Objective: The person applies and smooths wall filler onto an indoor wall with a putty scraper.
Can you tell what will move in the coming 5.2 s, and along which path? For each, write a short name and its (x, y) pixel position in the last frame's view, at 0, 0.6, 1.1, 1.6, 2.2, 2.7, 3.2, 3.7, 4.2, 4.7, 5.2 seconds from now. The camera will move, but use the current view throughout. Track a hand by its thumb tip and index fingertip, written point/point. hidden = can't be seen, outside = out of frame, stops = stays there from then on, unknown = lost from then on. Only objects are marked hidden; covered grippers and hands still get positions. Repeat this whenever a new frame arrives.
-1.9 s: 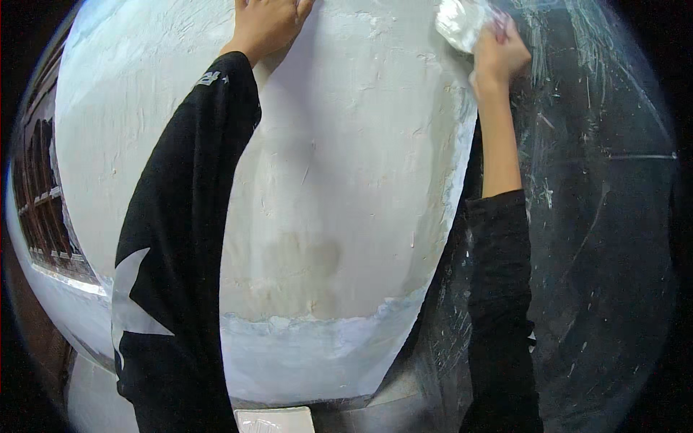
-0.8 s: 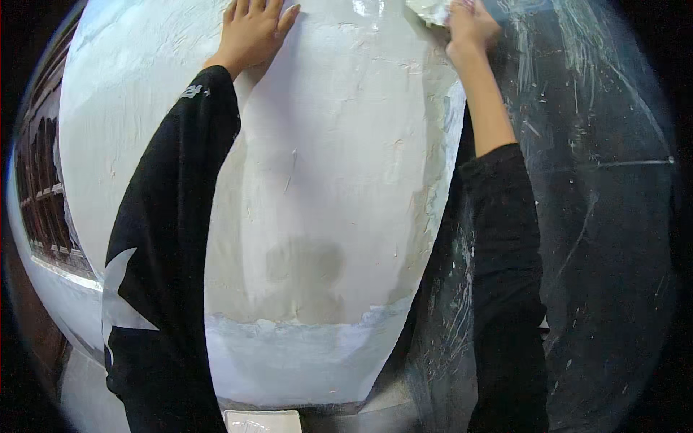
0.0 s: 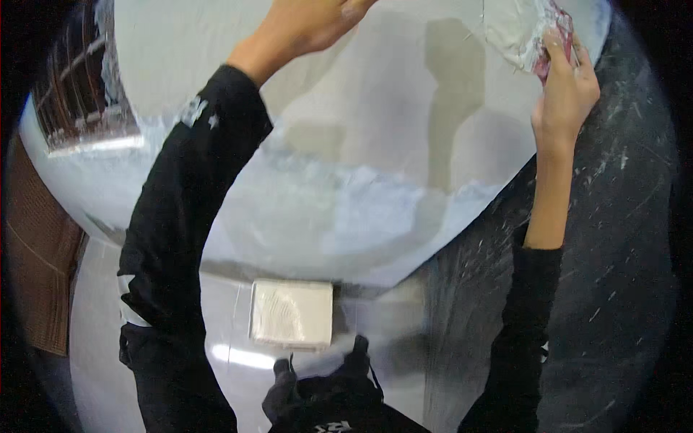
red putty scraper coated in white filler: (527, 35) (352, 244) (399, 263) (404, 270) (396, 280) (382, 285) (368, 276) (501, 61) hidden hidden hidden
left hand: outside (246, 262)/(237, 236) (311, 312)/(279, 289) (334, 317)/(284, 284) (328, 317)/(283, 287) (329, 319)/(282, 296) (324, 320)/(278, 286) (350, 141)/(309, 86) unknown
right hand: (550, 35)/(561, 30) (359, 238)/(366, 227) (404, 259)/(405, 244) (413, 268)/(405, 252) (401, 278)/(392, 264) (383, 278)/(369, 269) (373, 267)/(361, 256) (524, 42)/(500, 47) unknown

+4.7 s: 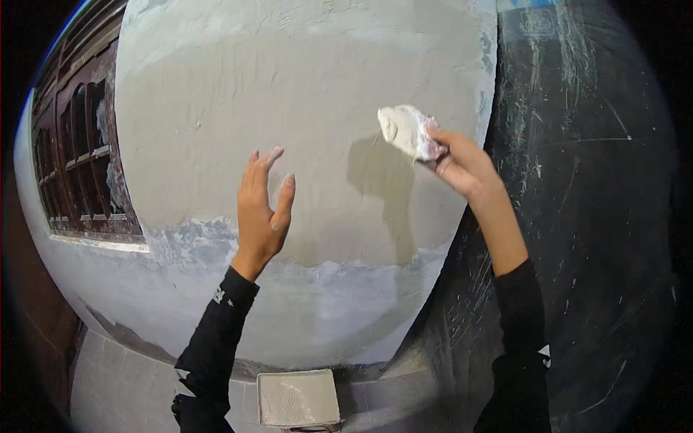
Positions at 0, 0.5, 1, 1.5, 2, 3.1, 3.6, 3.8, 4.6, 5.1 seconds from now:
red putty scraper coated in white filler: (412, 133) (434, 17) hidden hidden hidden (436, 5) outside outside (433, 19) (467, 16)
left hand: (289, 180)/(279, 152) (331, 100)/(321, 78) (343, 47)/(331, 28) (332, 8)/outside (329, 17)/outside (355, 12)/outside (352, 13)/outside (345, 13)/outside unknown
right hand: (426, 127)/(414, 127) (442, 8)/(437, 6) outside (402, 8)/outside (393, 25)/(386, 11) (439, 2)/outside outside outside (443, 16)/outside (473, 11)/(489, 2)

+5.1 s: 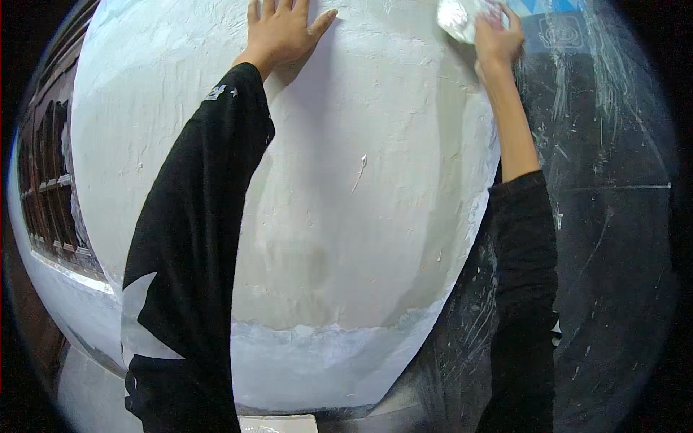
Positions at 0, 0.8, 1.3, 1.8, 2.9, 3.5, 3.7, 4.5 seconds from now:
red putty scraper coated in white filler: (468, 18) (459, 16) (485, 43) (453, 20) (482, 19) (497, 42) (391, 20) (505, 58)
right hand: (476, 12)/(494, 2) (470, 17)/(482, 4) (481, 38)/(497, 26) (465, 13)/outside (501, 24)/(504, 7) (497, 37)/(515, 25) (418, 5)/outside (506, 54)/(525, 44)

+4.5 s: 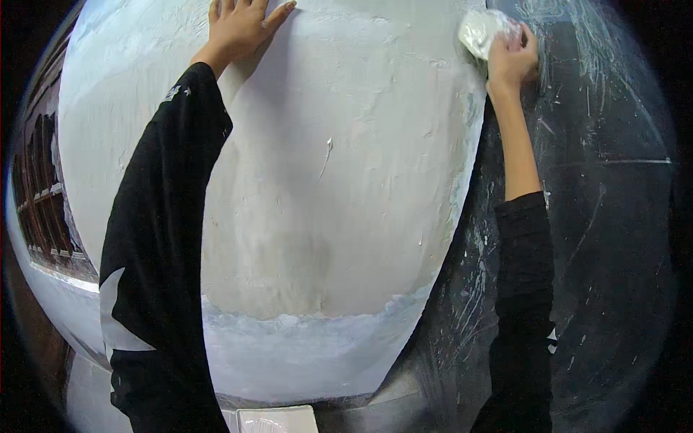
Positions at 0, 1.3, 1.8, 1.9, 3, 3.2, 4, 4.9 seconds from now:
red putty scraper coated in white filler: (488, 34) outside (369, 5) (395, 6) (373, 148) (309, 284) (317, 429) outside
right hand: (489, 29)/(509, 19) outside outside outside (381, 141)/(402, 111) (309, 281)/(327, 245) (319, 427)/(322, 416) outside/(321, 430)

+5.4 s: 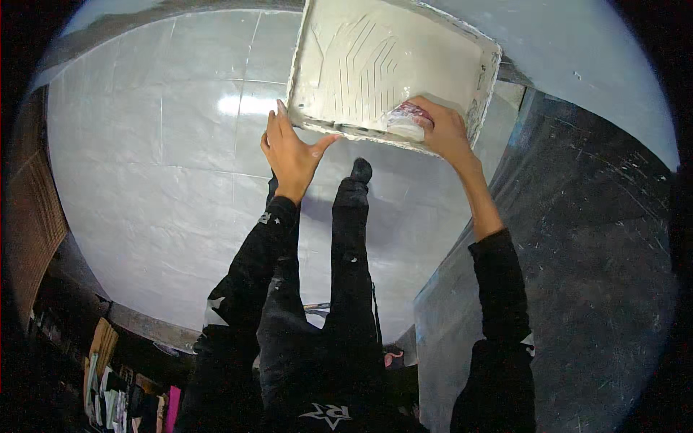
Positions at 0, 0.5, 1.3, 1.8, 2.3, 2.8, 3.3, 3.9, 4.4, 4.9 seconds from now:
red putty scraper coated in white filler: (408, 120) (408, 124) (510, 107) (553, 103) hidden hidden hidden hidden hidden hidden
left hand: (339, 136)/(277, 103) (340, 142)/(279, 112) (302, 134)/(250, 79) (257, 55)/(216, 1) unknown
right hand: (417, 120)/(408, 102) (415, 118)/(403, 98) (558, 124)/(540, 58) (597, 183)/(591, 89) unknown

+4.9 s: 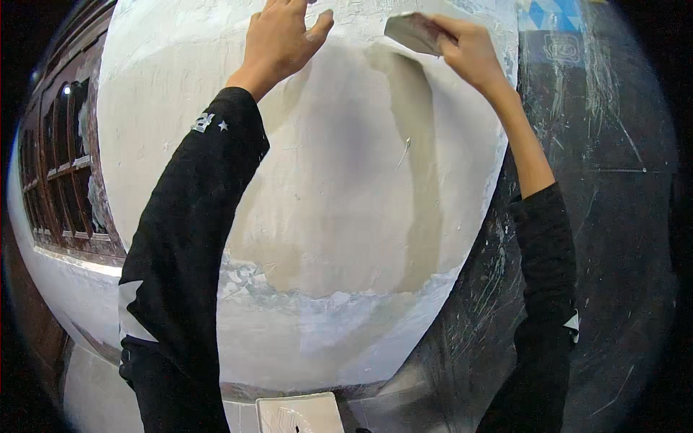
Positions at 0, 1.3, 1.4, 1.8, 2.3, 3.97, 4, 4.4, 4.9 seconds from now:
red putty scraper coated in white filler: (417, 32) outside outside outside (446, 4) (465, 3) (462, 2) (437, 2) (426, 7)
left hand: (324, 15)/outside (333, 7)/outside (339, 7)/outside (334, 8)/outside (350, 10)/outside (326, 12)/outside stops
right hand: (437, 35)/(421, 11) outside outside outside outside outside outside outside outside

